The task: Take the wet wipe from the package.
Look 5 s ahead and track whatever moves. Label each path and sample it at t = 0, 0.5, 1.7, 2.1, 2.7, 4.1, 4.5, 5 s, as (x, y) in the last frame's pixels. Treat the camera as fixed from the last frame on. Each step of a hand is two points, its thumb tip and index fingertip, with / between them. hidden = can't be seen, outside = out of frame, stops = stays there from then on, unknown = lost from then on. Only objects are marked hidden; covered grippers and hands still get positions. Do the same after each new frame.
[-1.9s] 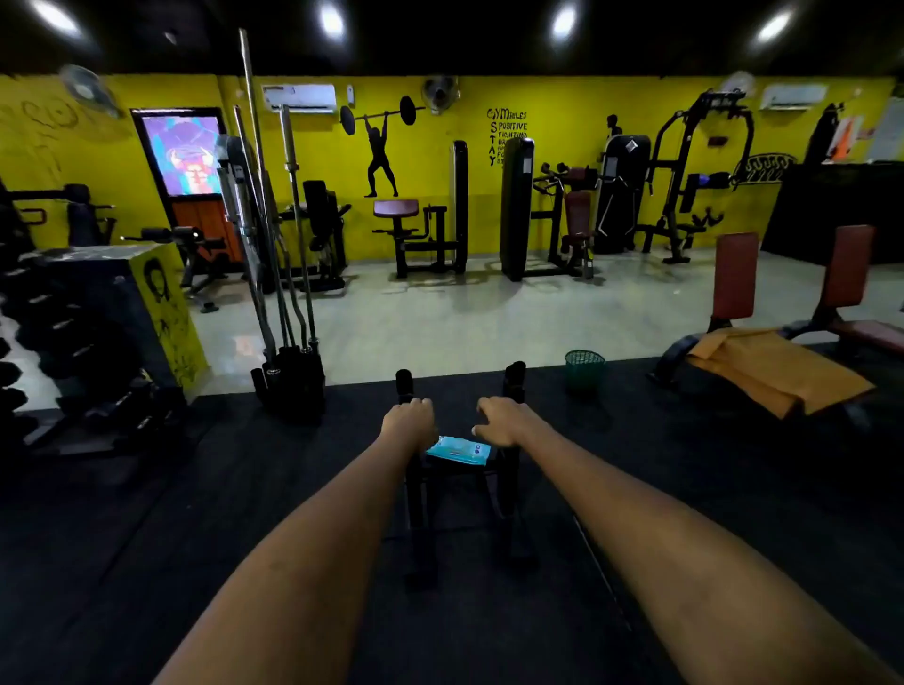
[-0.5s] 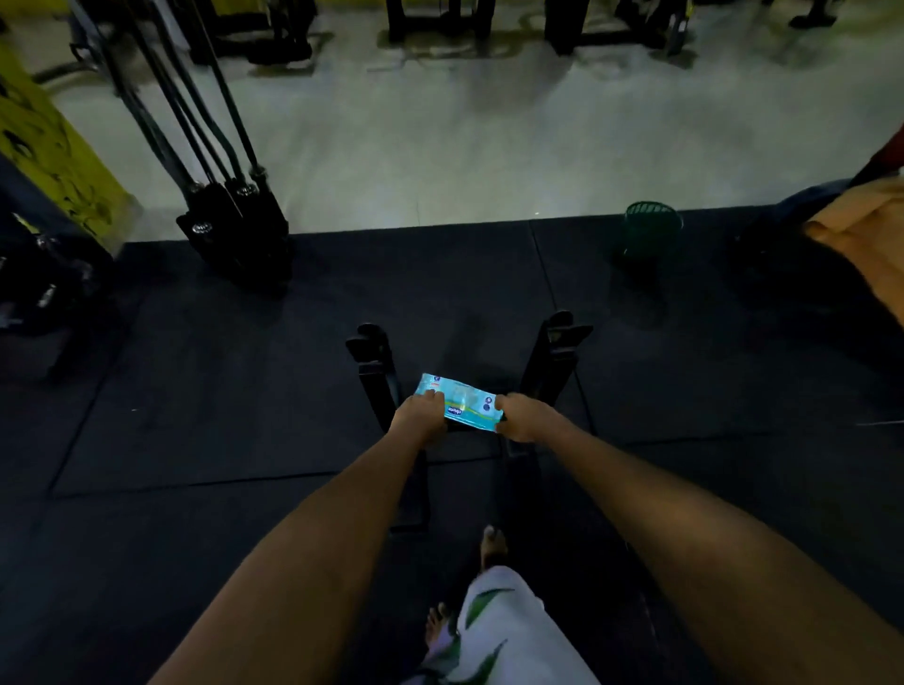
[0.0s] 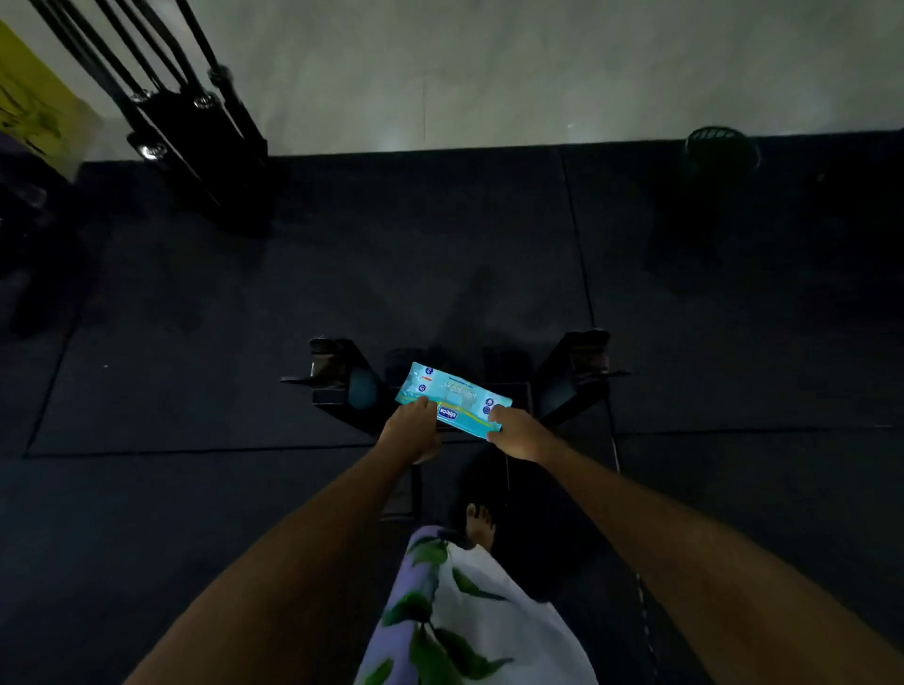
white wet wipe: hidden hidden hidden hidden (474, 406) (489, 430) (478, 367) (478, 321)
left hand: (433, 432)/(429, 412) (449, 427)/(437, 391) (438, 403)/(436, 406) (438, 401)/(436, 404) (440, 407)/(438, 410) (467, 425)/(461, 417) (478, 371)/(474, 384) (470, 324)/(469, 329)
right hand: (490, 433)/(493, 420) (482, 420)/(484, 406) (464, 406)/(465, 406) (464, 403)/(462, 399) (487, 401)/(474, 402) (487, 406)/(484, 410) (481, 373)/(484, 367) (479, 309)/(481, 319)

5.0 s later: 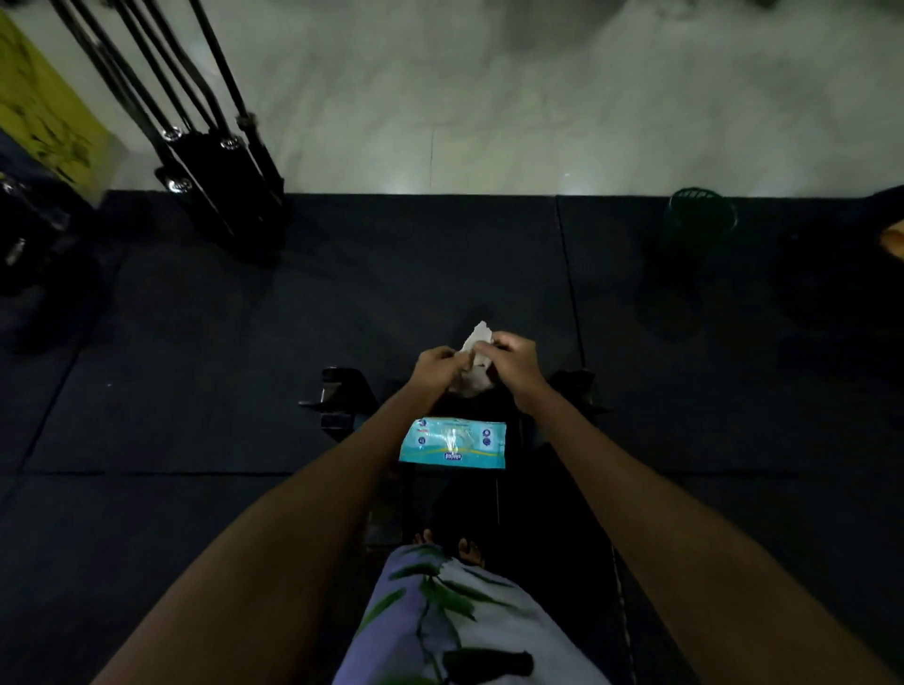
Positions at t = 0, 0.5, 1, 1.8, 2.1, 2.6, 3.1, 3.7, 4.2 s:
white wet wipe: (476, 357) (454, 313) (464, 285) (471, 269) (468, 276) (463, 277) (479, 266) (478, 275) (479, 262)
left hand: (468, 360)/(468, 364) (434, 313)/(445, 315) (446, 292)/(457, 270) (457, 252)/(466, 271) (444, 265)/(455, 259) (424, 272)/(437, 263) (430, 262)/(437, 256) (457, 292)/(477, 274) (467, 288)/(478, 237)
right hand: (478, 347)/(479, 356) (449, 280)/(449, 300) (477, 258)/(469, 258) (468, 243)/(464, 252) (484, 245)/(481, 252) (503, 276)/(495, 268) (517, 243)/(513, 228) (496, 248)/(503, 240) (488, 256)/(477, 261)

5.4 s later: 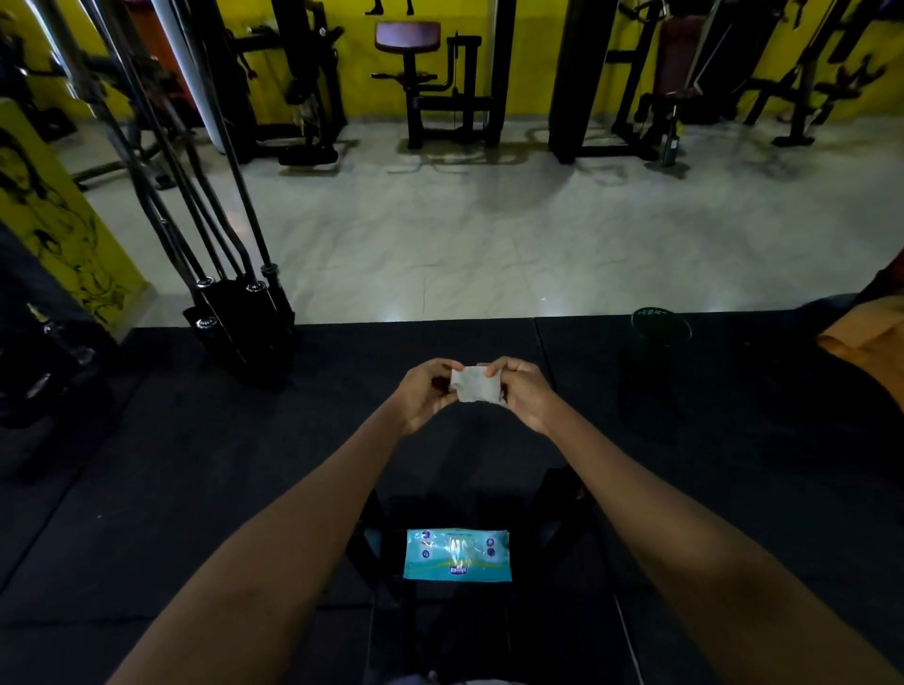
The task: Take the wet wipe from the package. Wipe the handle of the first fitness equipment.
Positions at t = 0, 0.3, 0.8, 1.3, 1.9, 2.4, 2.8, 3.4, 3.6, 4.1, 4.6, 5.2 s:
white wet wipe: (476, 383) (479, 378) (470, 373) (427, 389) (432, 383) (444, 372) (448, 378) (438, 378) (431, 381) (409, 391) (276, 398) (185, 394)
left hand: (451, 374)/(464, 374) (465, 385)/(471, 374) (462, 386)/(459, 372) (417, 400)/(402, 389) (411, 382)/(412, 386) (436, 388)/(425, 383) (429, 370)/(433, 386) (421, 362)/(425, 383) (418, 363)/(422, 387) (347, 420)/(325, 410) (195, 473)/(173, 455) (91, 445)/(78, 424)
right hand: (491, 383)/(485, 376) (500, 375)/(490, 359) (477, 360)/(467, 369) (434, 376)/(435, 381) (435, 401)/(434, 385) (448, 389)/(443, 378) (449, 391)/(452, 374) (441, 372)/(436, 379) (430, 377)/(427, 387) (419, 392)/(433, 397) (299, 396)/(294, 402) (220, 389)/(204, 399)

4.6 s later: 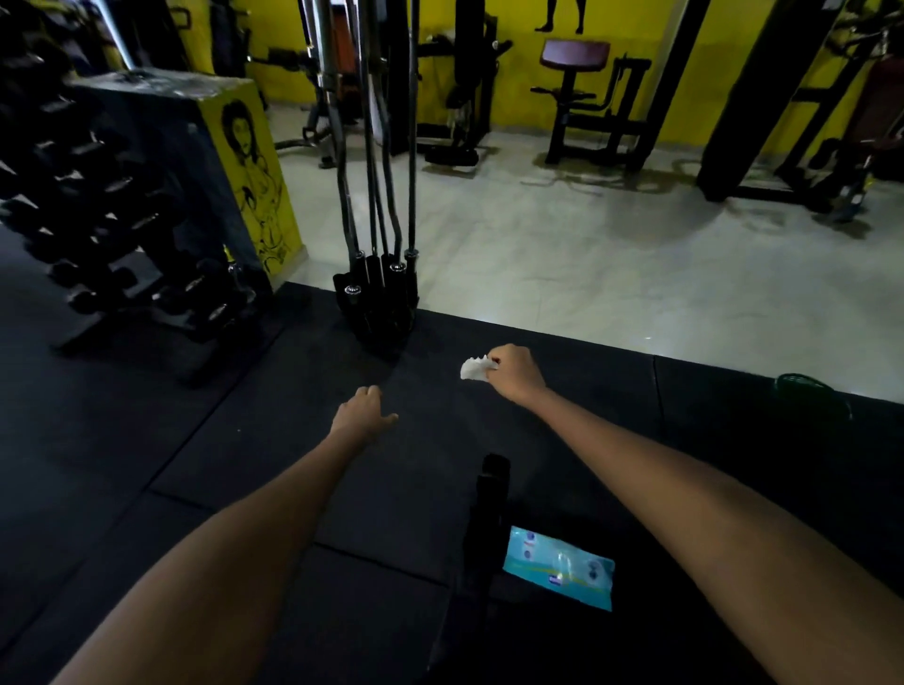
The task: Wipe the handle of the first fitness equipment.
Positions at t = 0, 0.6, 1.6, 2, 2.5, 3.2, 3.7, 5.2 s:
white wet wipe: (477, 369) (395, 346) (478, 204) (490, 162) (497, 133) (481, 104) (489, 73) (502, 46)
left hand: (390, 415)/(372, 395) (312, 369)/(302, 350) (439, 215)/(435, 206) (455, 168)/(452, 164) (474, 139)/(469, 137) (465, 108)/(458, 106) (470, 86)/(465, 84) (495, 54)/(491, 53)
right hand: (493, 372)/(496, 376) (421, 349)/(411, 354) (486, 204)/(487, 205) (489, 163)/(492, 165) (503, 135)/(502, 136) (485, 100)/(485, 102) (491, 77)/(493, 71) (504, 45)/(503, 46)

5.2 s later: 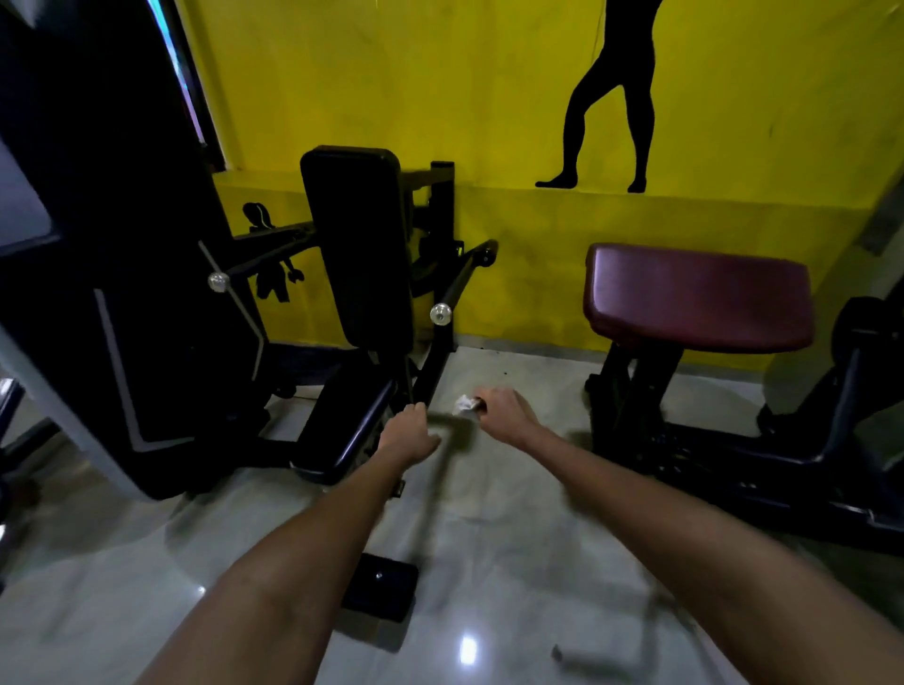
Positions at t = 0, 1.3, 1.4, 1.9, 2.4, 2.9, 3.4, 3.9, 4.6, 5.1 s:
white wet wipe: (469, 404) (445, 291) (442, 292) (441, 296) (464, 275) (448, 292) (449, 283) (456, 278) (453, 281) (471, 259)
left hand: (441, 428)/(423, 410) (446, 316)/(445, 304) (445, 317)/(444, 304) (437, 309)/(435, 293) (449, 307)/(432, 291) (452, 312)/(426, 292) (454, 314)/(427, 300) (452, 311)/(438, 301) stops
right hand: (481, 401)/(477, 398) (454, 291)/(449, 289) (453, 295)/(446, 293) (454, 300)/(444, 296) (466, 282)/(460, 279) (453, 289)/(451, 288) (456, 281)/(454, 281) (465, 279)/(462, 277) (463, 281)/(459, 278) (475, 258)/(472, 256)

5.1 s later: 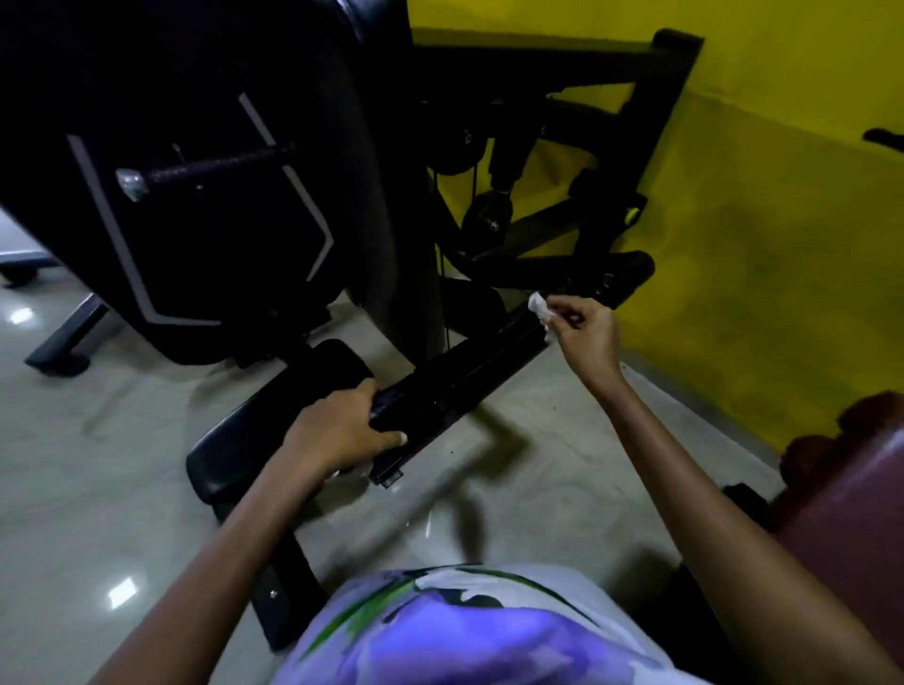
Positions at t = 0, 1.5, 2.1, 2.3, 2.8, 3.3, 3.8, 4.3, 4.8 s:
white wet wipe: (540, 308) (406, 375) (418, 387) (359, 435) (422, 378) (493, 335) (516, 319) (551, 284) (571, 286)
left hand: (405, 430)/(382, 389) (335, 464)/(309, 419) (337, 465)/(310, 403) (334, 463)/(306, 413) (392, 434)/(351, 372) (429, 422)/(376, 375) (458, 407)/(405, 347) (454, 411)/(411, 354) (453, 413)/(410, 359)
right hand: (546, 311)/(547, 301) (421, 369)/(408, 371) (430, 370)/(406, 382) (394, 410)/(362, 420) (447, 363)/(423, 369) (506, 326)/(480, 329) (544, 312)/(515, 313) (563, 280)/(554, 281) (575, 278)/(580, 278)

